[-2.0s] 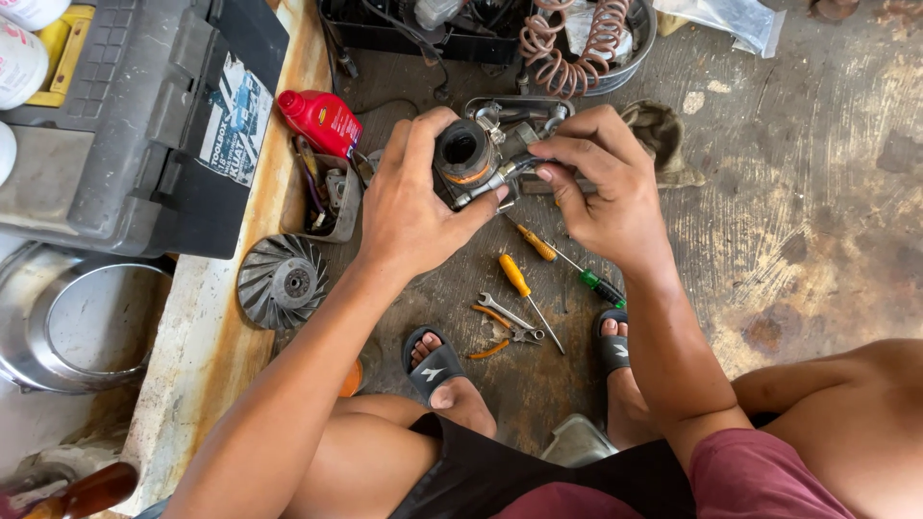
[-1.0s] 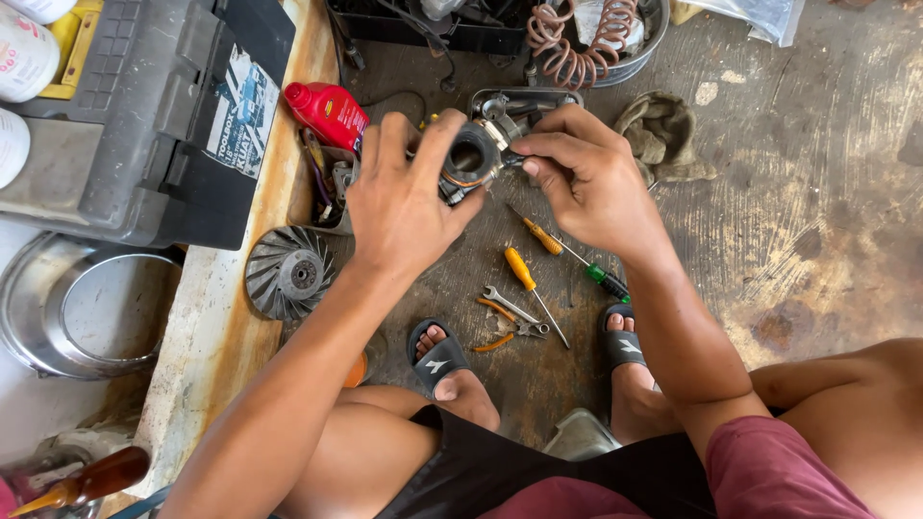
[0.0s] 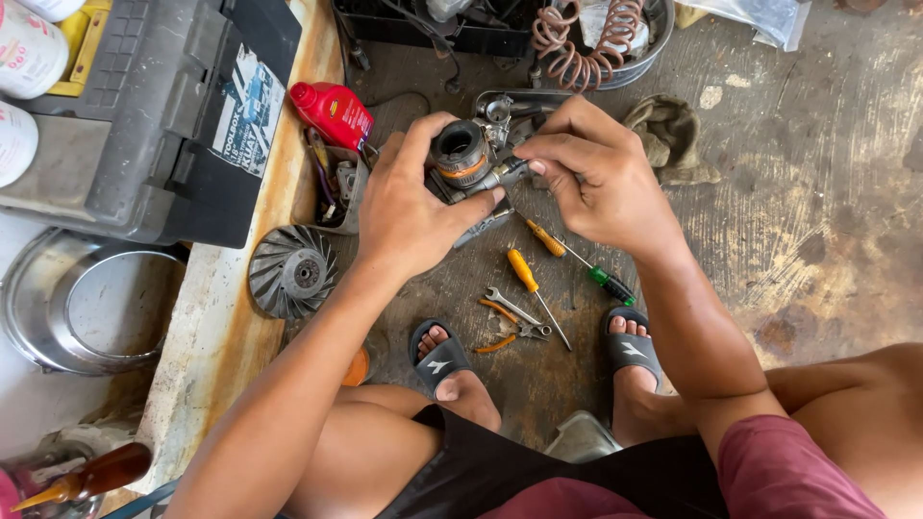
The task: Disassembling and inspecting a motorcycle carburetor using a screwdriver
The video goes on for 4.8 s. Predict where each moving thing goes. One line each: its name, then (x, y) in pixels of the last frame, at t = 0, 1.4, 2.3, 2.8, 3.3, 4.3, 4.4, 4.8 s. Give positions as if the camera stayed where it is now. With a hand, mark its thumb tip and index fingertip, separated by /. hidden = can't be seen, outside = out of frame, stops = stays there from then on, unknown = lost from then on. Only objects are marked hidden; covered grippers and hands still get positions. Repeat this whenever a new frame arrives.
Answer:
silver carburetor with rubber intake boot: (475, 169) (467, 165) (476, 176) (471, 172) (479, 175) (479, 184) stops
right hand: (533, 156)/(517, 159) (518, 170)/(512, 161) (523, 172)/(520, 129) (529, 149)/(519, 143) (539, 159)/(524, 144) (525, 154)/(525, 142) (523, 155)/(524, 143) (538, 170)/(522, 140)

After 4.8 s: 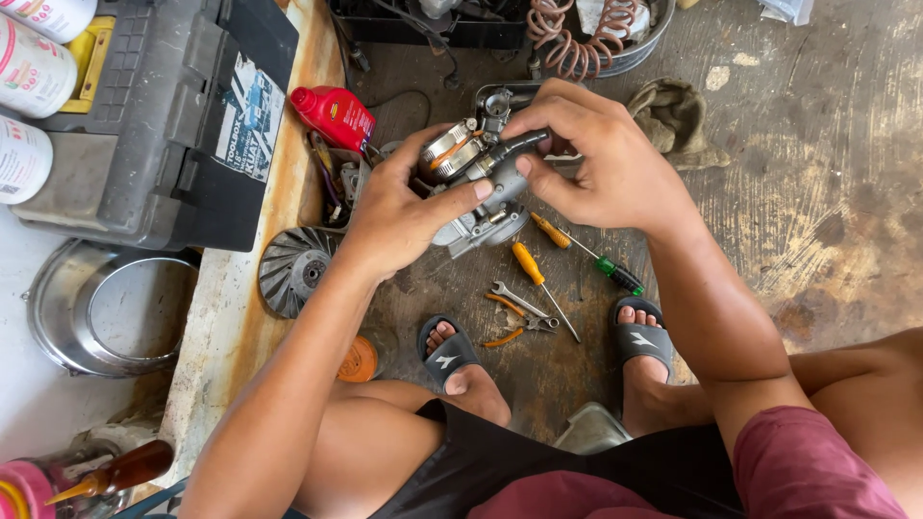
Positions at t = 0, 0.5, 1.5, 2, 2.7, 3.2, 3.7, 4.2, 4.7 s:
silver carburetor with rubber intake boot: (477, 183) (475, 180) (473, 135) (471, 154) (494, 157) (498, 165) (500, 156) (568, 80) (533, 115)
left hand: (485, 198)/(454, 135) (484, 195)/(447, 128) (485, 154)/(422, 121) (430, 134)/(434, 107) (440, 147)/(449, 129) (452, 160)/(454, 144) (461, 158)/(457, 129) (409, 129)/(404, 98) (431, 153)/(433, 130)
right hand: (530, 164)/(512, 134) (522, 153)/(511, 141) (485, 192)/(494, 104) (482, 201)/(494, 116) (506, 199)/(515, 111) (511, 199)/(511, 116) (515, 189)/(516, 110) (558, 109)/(602, 65) (517, 135)/(545, 114)

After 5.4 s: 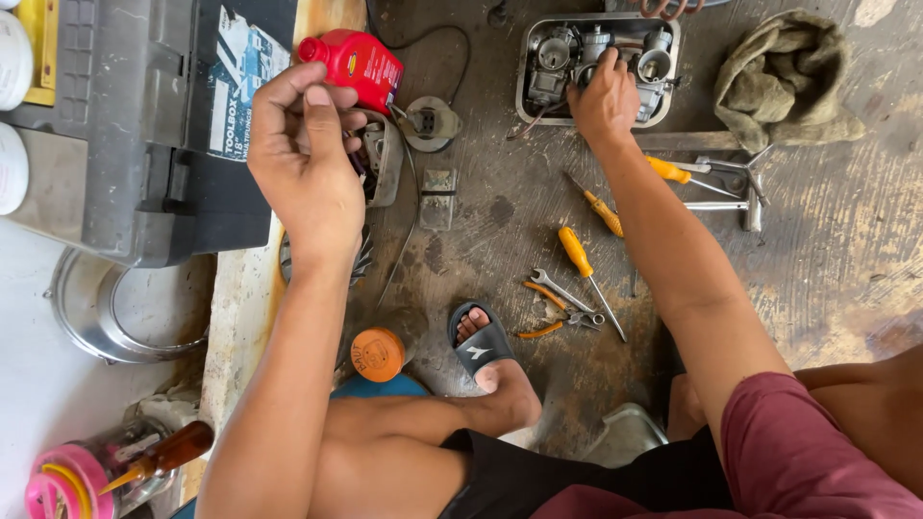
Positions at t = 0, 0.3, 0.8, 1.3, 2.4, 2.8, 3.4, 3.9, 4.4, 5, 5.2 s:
silver carburetor with rubber intake boot: (594, 61) (594, 53) (592, 57) (604, 89) stops
Y-shaped socket wrench: (747, 167) (747, 167) (747, 167) (747, 167) (747, 167) (747, 167) (772, 178) (748, 226) (722, 227) (711, 242) (711, 242)
left hand: (319, 96)/(318, 72) (302, 88)/(325, 80) (347, 120)/(400, 110) (379, 158)/(471, 168) (534, 211)/(528, 176) (571, 234)/(567, 202) (608, 210)/(612, 183) (658, 187)/(665, 161) (612, 158)/(609, 141) (556, 140)/(533, 137) (478, 191)/(473, 172)
right hand: (575, 86)/(609, 61) (582, 84)/(613, 50) (574, 64)/(592, 91) (493, 279)/(438, 201) (590, 176)/(592, 171) (726, 181)/(746, 156) (766, 193)/(767, 187) (743, 246)/(747, 229) (717, 243)/(717, 235) (510, 215)/(508, 209) (475, 210)/(471, 198)

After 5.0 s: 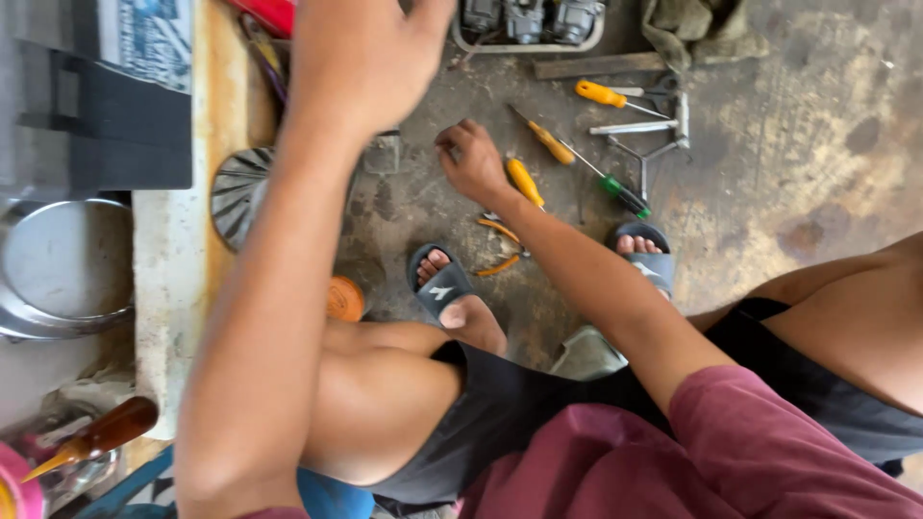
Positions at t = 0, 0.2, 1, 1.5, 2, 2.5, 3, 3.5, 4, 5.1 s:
small clear plastic box of brass jets: (381, 151) (381, 148) (380, 138) (389, 145) (437, 85) (448, 118) (442, 136) (430, 136) (444, 144) (441, 136)
black rubber band: hidden hidden hidden (390, 146) (437, 92) (443, 129) (447, 153) (434, 143) (456, 122) (489, 140)
left hand: outside (374, 56)/(365, 32) (404, 148)/(358, 138) (414, 162)/(357, 152) (457, 133)/(396, 86) (488, 181)/(409, 120) (486, 186)/(405, 126) (484, 172)/(410, 128) (499, 175)/(421, 134) (487, 165)/(406, 121)
right hand: (443, 151)/(440, 145) (409, 155)/(404, 143) (456, 164)/(458, 159) (504, 128)/(495, 129) (453, 85)/(451, 80) (472, 139)/(477, 123) (483, 198)/(506, 174) (478, 160)/(481, 133) (491, 105)/(488, 90) (487, 105)/(479, 119)

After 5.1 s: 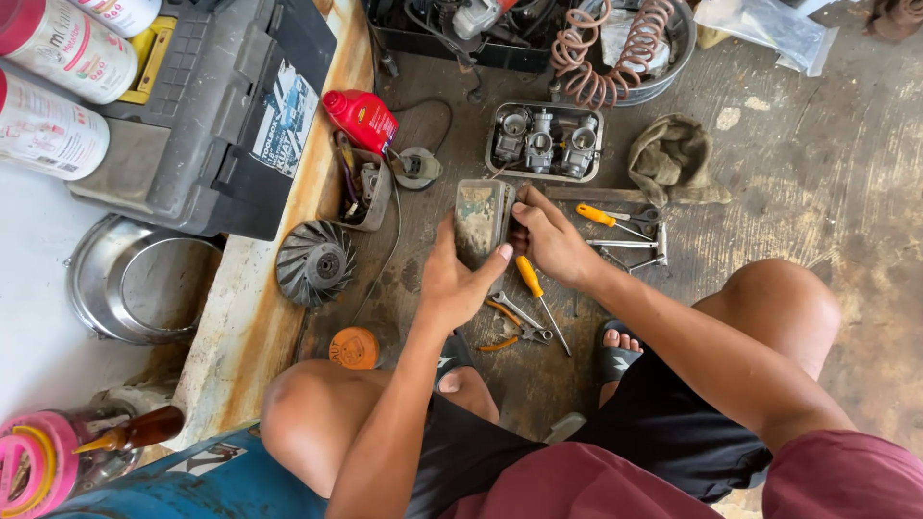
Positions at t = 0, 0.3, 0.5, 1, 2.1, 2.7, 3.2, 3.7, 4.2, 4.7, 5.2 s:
small clear plastic box of brass jets: (482, 223) (487, 232) (488, 229) (496, 229) (500, 231) (500, 230) (501, 225) (490, 213) (492, 223) (489, 234) (497, 243)
black rubber band: (516, 231) (520, 234) (525, 230) (551, 171) (511, 205) (520, 199) (558, 187) (543, 191) (540, 191) (531, 197) (537, 221)
left hand: (513, 245)/(460, 209) (493, 231)/(463, 204) (485, 230)/(460, 200) (478, 232)/(474, 203) (488, 223)/(486, 200) (490, 225)/(489, 201) (521, 230)/(480, 197) (538, 248)/(468, 195) (513, 222)/(472, 199) (511, 232)/(476, 207) (507, 248)/(502, 229)
right hand: (518, 208)/(511, 216) (518, 200)/(511, 213) (521, 196)/(511, 208) (567, 162)/(550, 161) (529, 198)/(520, 204) (541, 189)/(530, 196) (563, 177)/(558, 181) (551, 180)/(551, 190) (548, 181)/(547, 187) (542, 193)/(540, 199) (538, 212)/(536, 214)

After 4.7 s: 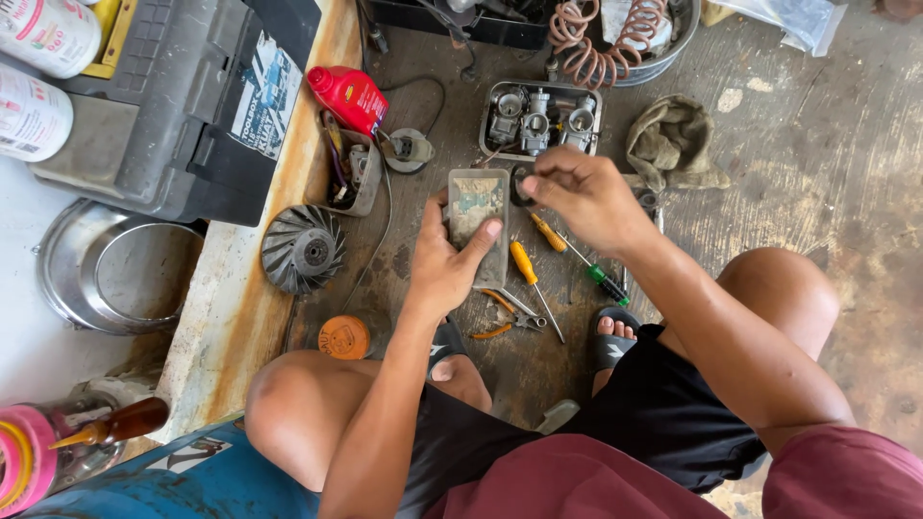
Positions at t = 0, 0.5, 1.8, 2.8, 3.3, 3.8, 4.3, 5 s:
small clear plastic box of brass jets: (477, 225) (486, 235) (524, 246) (459, 204) (462, 212) (512, 237) (493, 237) (477, 228)
black rubber band: (522, 186) (528, 212) (522, 256) (479, 181) (465, 202) (513, 240) (493, 232) (480, 225)
left hand: (501, 224)/(464, 196) (496, 241)/(492, 220) (534, 282)/(515, 223) (485, 200)/(436, 211) (482, 206)/(436, 209) (519, 271)/(498, 234) (487, 244)/(471, 208) (450, 210)/(458, 213)
right hand: (534, 182)/(532, 188) (529, 203)/(527, 205) (530, 275)/(528, 240) (515, 160)/(514, 124) (486, 216)/(472, 193) (502, 254)/(512, 246) (507, 217)/(484, 191) (503, 205)/(496, 177)

